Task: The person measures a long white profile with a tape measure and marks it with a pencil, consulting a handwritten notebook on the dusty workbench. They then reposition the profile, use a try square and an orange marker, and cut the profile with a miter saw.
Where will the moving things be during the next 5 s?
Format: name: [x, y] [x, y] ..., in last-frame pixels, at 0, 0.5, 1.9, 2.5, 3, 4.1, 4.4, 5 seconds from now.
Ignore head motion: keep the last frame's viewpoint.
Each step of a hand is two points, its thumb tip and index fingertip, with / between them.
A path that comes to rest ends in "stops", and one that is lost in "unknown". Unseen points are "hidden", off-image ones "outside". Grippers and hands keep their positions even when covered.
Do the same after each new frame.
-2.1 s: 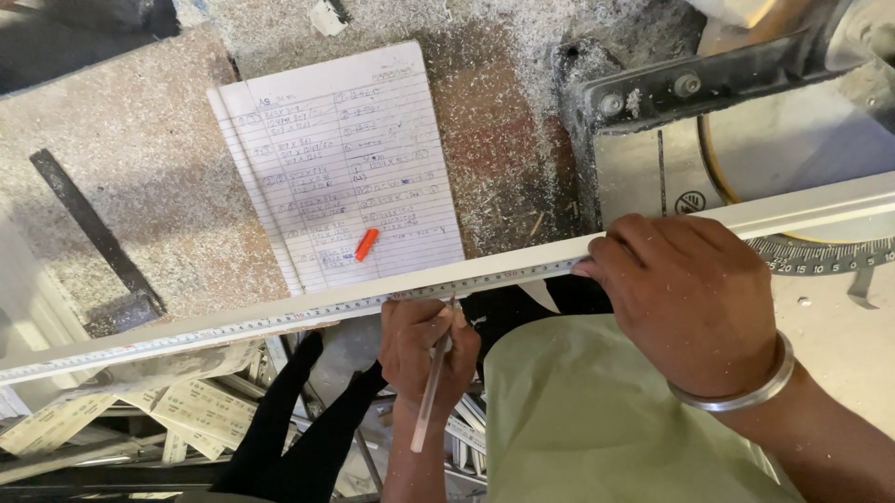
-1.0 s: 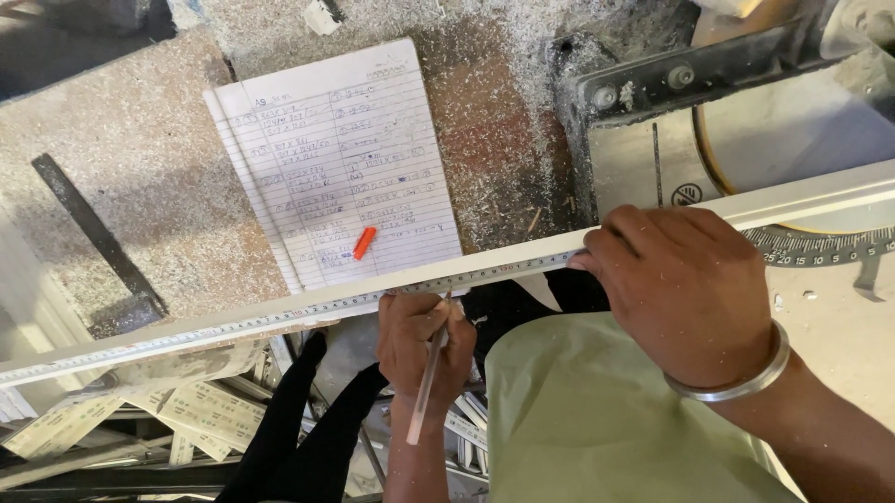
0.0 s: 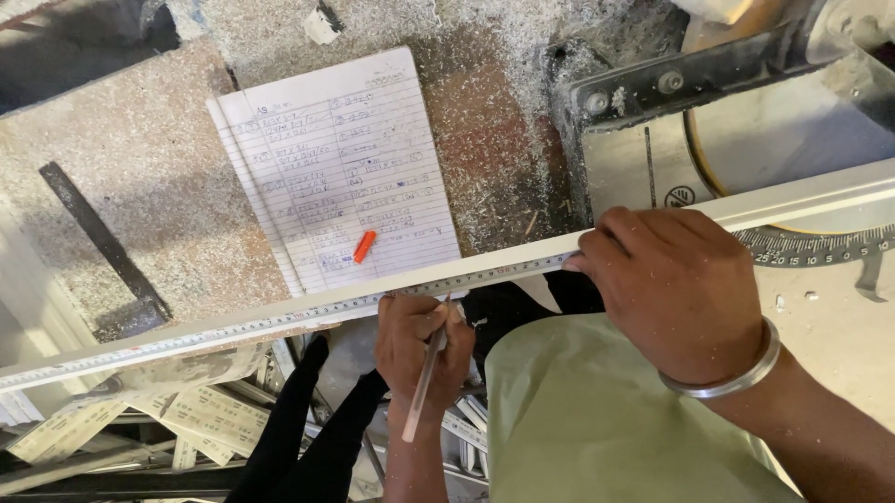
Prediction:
long white profile: [468, 265] [466, 267] [444, 263] [368, 238] [368, 238] [406, 247] [474, 238] [553, 236]
orange tape measure: [562, 261] [563, 263] [562, 263] [534, 319] [436, 340] [424, 250] stops
translucent pen: [425, 372] [425, 372] [353, 393] hidden hidden [247, 346] [259, 361] [333, 316]
left hand: [456, 304]/[440, 315] [456, 306]/[439, 316] [401, 332]/[389, 338] [223, 394]/[252, 347] [120, 406]/[163, 378] [275, 312]/[255, 286] [285, 318]/[268, 291] [412, 290]/[410, 278]
right hand: [577, 271]/[602, 259] [576, 272]/[602, 260] [572, 269]/[599, 264] [543, 334]/[561, 321] [462, 349]/[436, 310] [478, 291]/[535, 269] [487, 269]/[521, 209] [476, 269]/[496, 236]

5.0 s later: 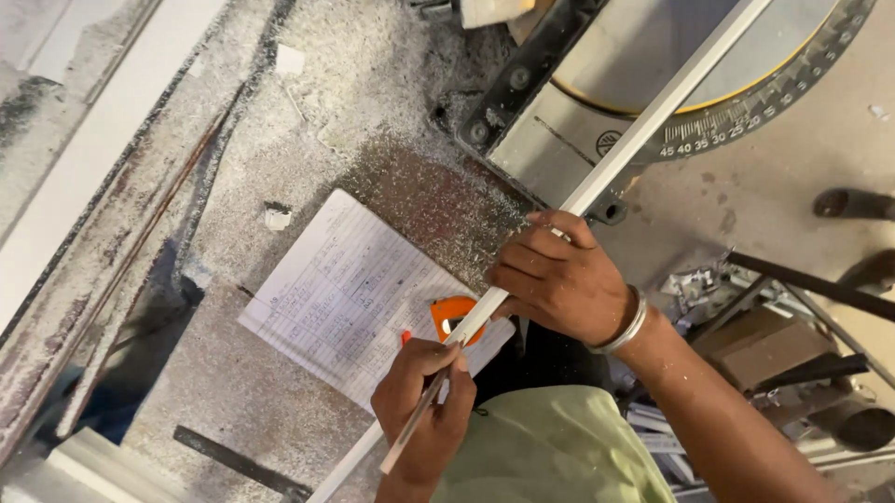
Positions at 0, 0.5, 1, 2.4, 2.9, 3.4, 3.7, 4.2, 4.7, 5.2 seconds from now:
long white profile: [559, 231] [563, 224] [564, 219] [599, 96] outside outside outside outside outside [508, 19]
yellow and black miter saw: [643, 35] [643, 35] [643, 35] [643, 35] [643, 35] [643, 35] [643, 35] [643, 35] outside outside
right hand: [499, 309]/[494, 277] [503, 308]/[491, 272] [504, 306]/[490, 270] [495, 294]/[483, 263] outside outside outside outside unknown

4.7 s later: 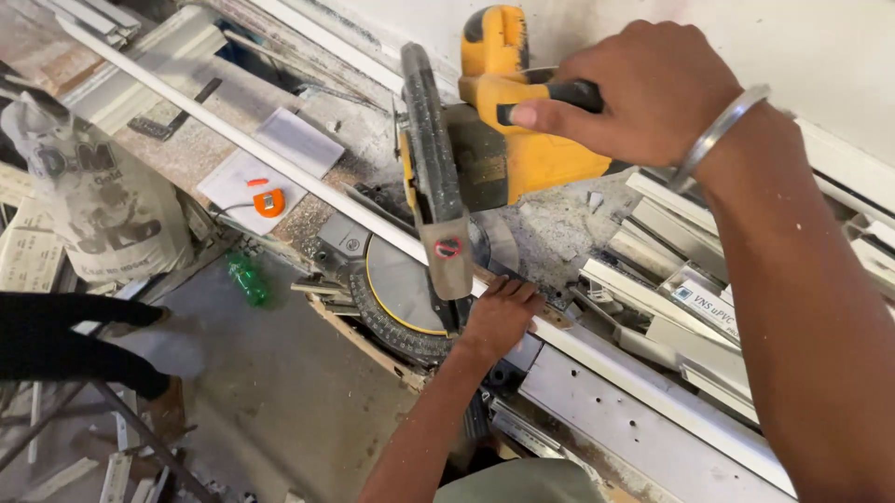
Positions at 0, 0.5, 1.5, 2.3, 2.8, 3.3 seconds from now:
long white profile: [475, 286] [455, 248] [478, 274] [315, 132] [327, 138] [344, 165]
yellow and black miter saw: [475, 161] [517, 204] [470, 179] [439, 186] [430, 188] [444, 195]
left hand: [530, 327]/[537, 303] [514, 294]/[521, 278] [522, 286]/[519, 278] [537, 261]/[526, 227] [501, 239]/[510, 211] [518, 242]/[506, 218]
right hand: [531, 128]/[581, 113] [564, 269]/[595, 216] [509, 201]/[527, 157] [494, 228]/[527, 195] [495, 253]/[529, 223] [502, 282]/[526, 239]

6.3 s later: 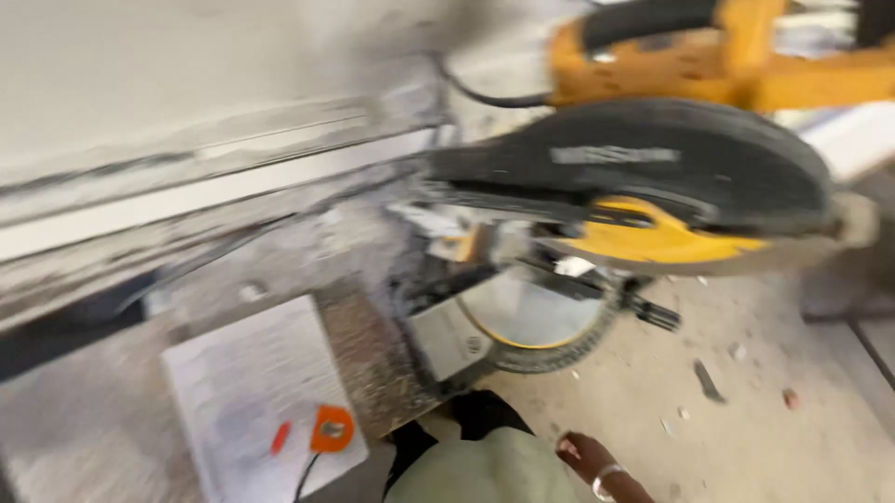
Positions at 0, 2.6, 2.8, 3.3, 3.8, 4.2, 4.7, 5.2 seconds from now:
long white profile: hidden hidden hidden [433, 389] [398, 421] [427, 417] [373, 461] [373, 461]
orange tape measure: [331, 429] [331, 429] [331, 429] [331, 429] [414, 447] [427, 452] outside outside
right hand: [559, 454]/[560, 451] outside outside [519, 487]/[525, 472] [378, 499]/[411, 441] [394, 480]/[426, 430] outside outside

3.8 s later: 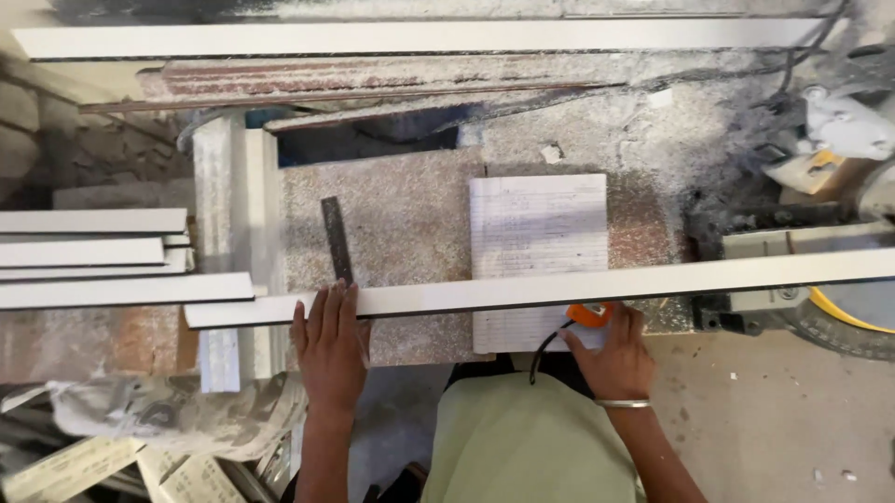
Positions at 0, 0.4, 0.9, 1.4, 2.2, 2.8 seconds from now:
long white profile: [559, 289] [578, 299] [532, 312] stops
orange tape measure: [587, 314] [601, 323] [583, 384] [595, 376] [665, 312] [658, 299]
translucent pen: hidden hidden [544, 391] [522, 390] [244, 375] hidden
left hand: [367, 322]/[353, 290] [357, 326]/[355, 296] [583, 390]/[576, 355] [572, 383]/[570, 355] [254, 337]/[246, 331] [491, 322]/[472, 299]
right hand: [565, 337]/[618, 302] [588, 329]/[636, 299] [582, 413]/[606, 365] [575, 386]/[582, 335] [644, 304]/[651, 294] [634, 298]/[647, 289]

